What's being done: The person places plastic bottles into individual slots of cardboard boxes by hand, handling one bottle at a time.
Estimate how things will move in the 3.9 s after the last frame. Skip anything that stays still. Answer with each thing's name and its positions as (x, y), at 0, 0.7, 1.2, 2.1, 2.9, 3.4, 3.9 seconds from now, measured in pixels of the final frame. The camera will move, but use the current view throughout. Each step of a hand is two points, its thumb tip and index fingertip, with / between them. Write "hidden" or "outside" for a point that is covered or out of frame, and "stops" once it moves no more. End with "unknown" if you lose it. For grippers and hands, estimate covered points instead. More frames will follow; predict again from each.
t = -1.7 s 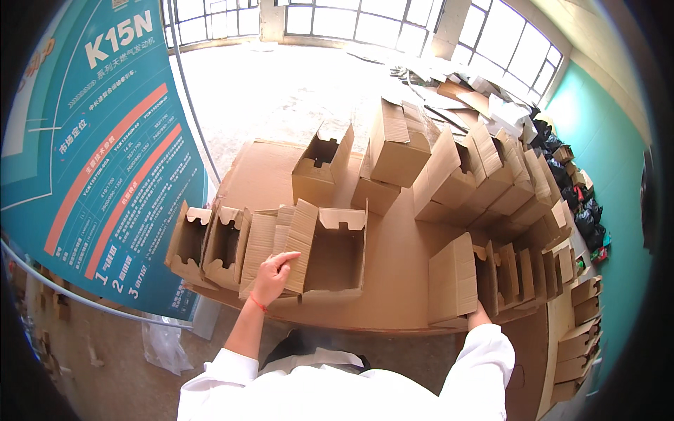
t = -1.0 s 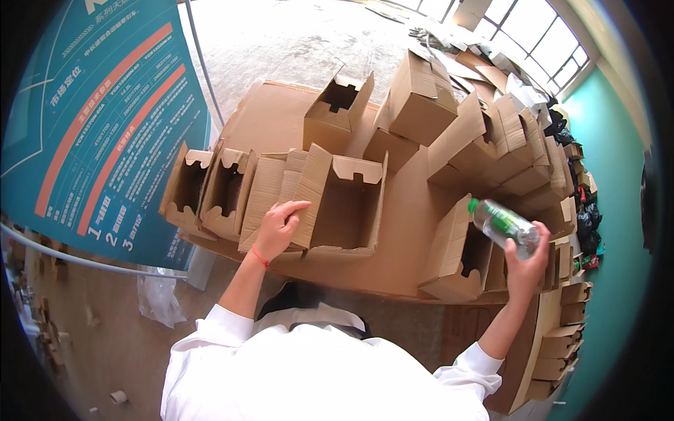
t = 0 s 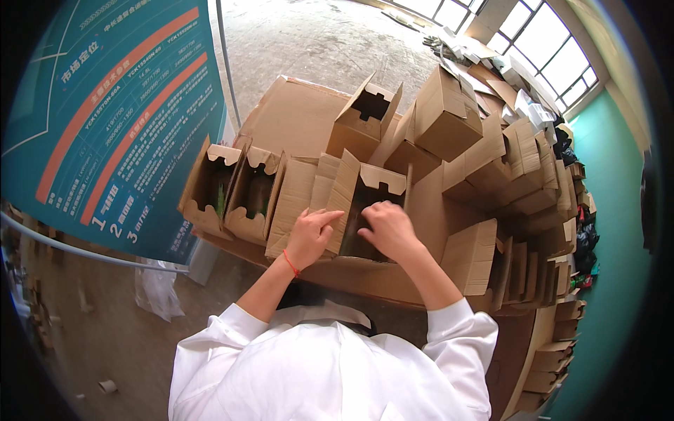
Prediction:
large brown cardboard box: (369, 208) (382, 214) (374, 215) (363, 213) (358, 211) stops
large brown cardboard box: (474, 263) (474, 263) (474, 263) (477, 267) (416, 228) (413, 241) (395, 234)
left hand: (328, 226)/(341, 213) (349, 248)/(355, 209) (348, 264)/(357, 229) (369, 267)/(379, 229) (404, 265)/(397, 217) (401, 266)/(395, 219) (365, 229)/(367, 197)
right hand: (364, 233)/(369, 218) (388, 256)/(410, 230) (383, 231)/(397, 209) (477, 273)/(495, 268) (402, 246)/(404, 241) (391, 283)/(401, 278) (383, 316)/(390, 317)

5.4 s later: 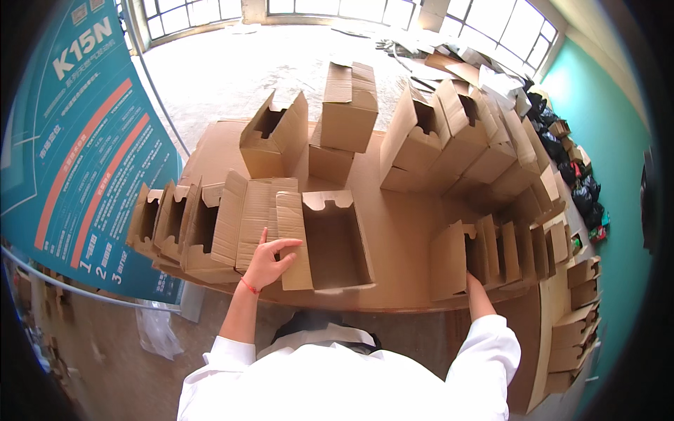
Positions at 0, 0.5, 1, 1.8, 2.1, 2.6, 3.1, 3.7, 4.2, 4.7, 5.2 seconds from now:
small brown cardboard box: (456, 261) (437, 254) (457, 266) (452, 271) (452, 271) (452, 271) (452, 271) (452, 271) (450, 274) (381, 258) (385, 273)
clear plastic bottle with green cap: hidden hidden (487, 247) (384, 241) (337, 230) (324, 262) hidden hidden hidden hidden hidden
left hand: (294, 256)/(300, 245) (291, 259)/(301, 250) (291, 258)/(302, 249) (288, 257)/(299, 248) (294, 257)/(304, 250) (292, 257)/(303, 252) (342, 291)/(332, 251) (343, 301)/(340, 256) (348, 297)/(347, 259) (372, 286)/(376, 257) (350, 262)/(358, 257)
right hand: (452, 265)/(460, 256) (443, 281)/(444, 246) (479, 244)/(490, 234) (404, 255)/(419, 219) (328, 250)/(325, 237) (350, 269)/(353, 267) (344, 285)/(371, 243) (342, 270)/(356, 245) (441, 281)/(452, 274) (360, 276)/(362, 275) (389, 323)/(390, 320)

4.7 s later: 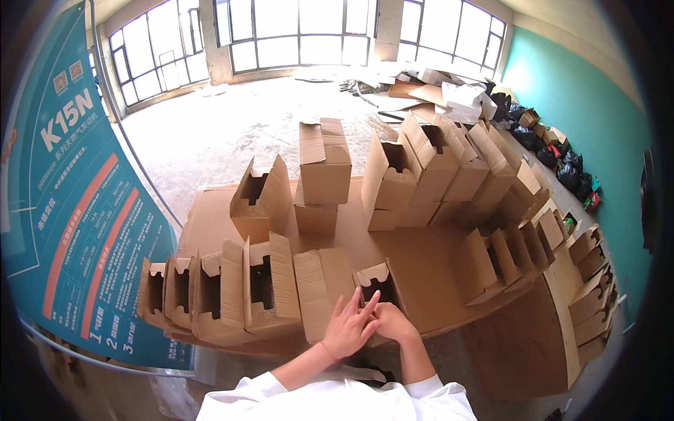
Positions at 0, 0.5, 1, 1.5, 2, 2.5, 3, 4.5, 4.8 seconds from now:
small brown cardboard box: (379, 295) (385, 307) (373, 305) (377, 306) (378, 306) (377, 305) (378, 305) (379, 301) (381, 294)
clear plastic bottle with green cap: hidden hidden (475, 271) hidden hidden hidden (477, 257) (371, 310) hidden
left hand: (377, 322)/(374, 295) (351, 305)/(358, 299) (348, 306)/(354, 298) (353, 304)/(357, 296) (356, 303)/(360, 296) (357, 303)/(361, 296) (357, 303)/(360, 294) (358, 307)/(361, 294) (392, 335)/(379, 299)
right hand: (364, 315)/(366, 314) (400, 351)/(401, 349) (476, 255)/(468, 257) (465, 274)/(472, 264) (470, 284)/(479, 275) (468, 273)/(478, 270) (476, 270)/(483, 248) (388, 337)/(383, 327) (388, 321)/(382, 299)

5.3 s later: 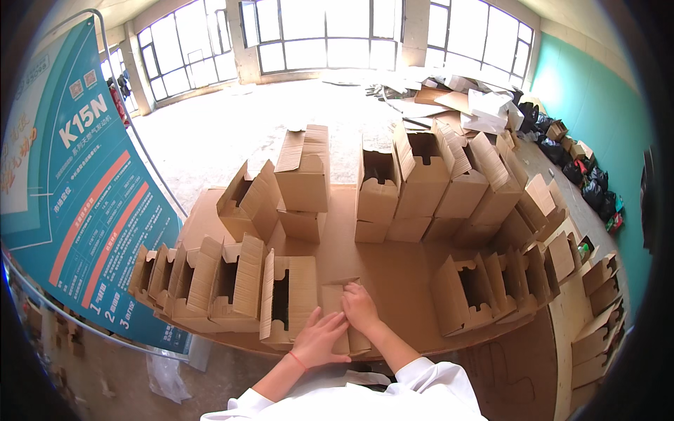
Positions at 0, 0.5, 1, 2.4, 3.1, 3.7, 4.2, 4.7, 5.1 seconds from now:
small brown cardboard box: (462, 296) (462, 296) (459, 294) (395, 312) (397, 314) (409, 316) (409, 316) (409, 316) (396, 311)
small brown cardboard box: (499, 286) (499, 286) (499, 286) (499, 286) (499, 286) (482, 278) (483, 287) stops
clear plastic bottle with green cap: hidden hidden hidden hidden hidden (480, 274) (475, 300) (500, 296) (396, 315)
left hand: (348, 360)/(349, 320) (350, 358)/(348, 319) (359, 343)/(352, 312) (360, 318)/(366, 309) (359, 318)/(366, 307) (373, 317)/(363, 291) (457, 301)/(467, 266) (416, 301)/(412, 272) (360, 327)/(349, 299)
right hand: (342, 301)/(343, 285) (349, 320)/(357, 305) (460, 305)/(473, 290) (496, 286)/(498, 280) (480, 306)/(488, 301) (468, 288)/(472, 282) (476, 301)/(487, 282) (525, 305)/(506, 294) (405, 333)/(405, 307)

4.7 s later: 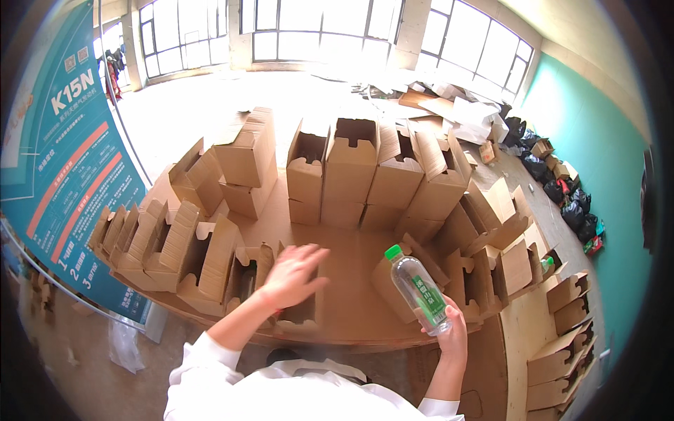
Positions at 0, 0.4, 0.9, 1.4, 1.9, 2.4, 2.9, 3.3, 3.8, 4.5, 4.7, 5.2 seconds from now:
small brown cardboard box: (299, 295) (298, 286) (297, 284) stops
small brown cardboard box: (400, 284) (400, 284) (400, 284) (400, 284) (400, 284) (400, 284) (339, 287) (335, 290) (346, 293) (337, 298) stops
small brown cardboard box: (464, 284) (464, 284) (464, 284) (464, 284) (464, 284) (464, 284) (464, 284) (464, 284) (464, 284) (464, 284) (464, 284) (451, 288)
clear plastic bottle with green cap: (419, 292) (301, 290) (294, 282) hidden hidden hidden hidden hidden hidden hidden hidden hidden
left hand: (324, 281)/(323, 250) (273, 299)/(265, 269) (275, 301)/(273, 299) (291, 319)/(284, 293) (292, 329)/(292, 310) (311, 320)/(315, 297) (312, 317)/(316, 289) (327, 313)/(326, 297) (307, 306)/(312, 303) (309, 301)/(315, 299) (314, 302)/(319, 300) (316, 303)/(321, 301)
right hand: (449, 308)/(432, 293) (309, 311)/(311, 284) (293, 315)/(297, 315) (308, 316)/(311, 288) (316, 302)/(328, 284) (366, 293)/(380, 273) (332, 300)/(339, 304) (331, 314)/(336, 303) (319, 352)/(327, 350) (446, 316)/(451, 309) (448, 312)/(455, 304) (446, 305)/(462, 290)

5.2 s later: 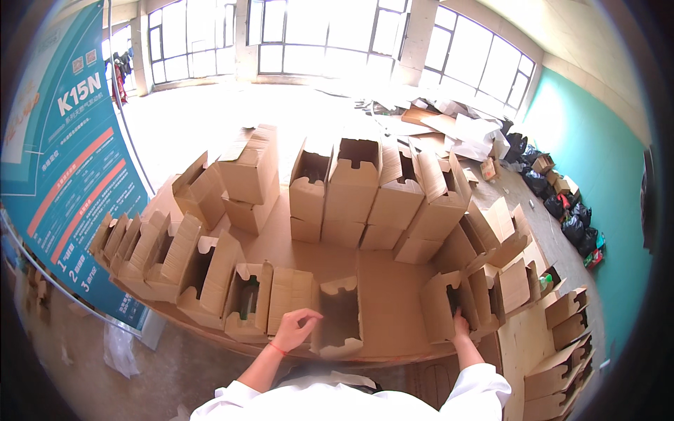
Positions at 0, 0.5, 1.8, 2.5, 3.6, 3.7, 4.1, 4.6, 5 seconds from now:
small brown cardboard box: (338, 317) (340, 316) (348, 304) (348, 305) (330, 302) (332, 302) (331, 303) stops
small brown cardboard box: (449, 306) (444, 299) (444, 299) (444, 299) (444, 299) (445, 299) (407, 304) (377, 305) (385, 311)
clear plastic bottle with green cap: (455, 301) (466, 296) (347, 305) (347, 307) hidden hidden hidden hidden hidden
left hand: (314, 320)/(320, 318) (316, 318)/(322, 316) (320, 320)/(327, 315) (345, 342)/(343, 311) (337, 345)/(331, 307) (338, 345)/(332, 307) (339, 345)/(332, 306) (360, 322)/(348, 300) (345, 314)/(341, 312)
right hand: (443, 322)/(460, 309) (471, 288)/(479, 284) (349, 336)/(352, 336) (367, 319)/(375, 296) (440, 300)/(459, 283) (444, 312)/(456, 302) (398, 310)/(398, 313) (362, 325)/(359, 310) (359, 358)/(359, 353)

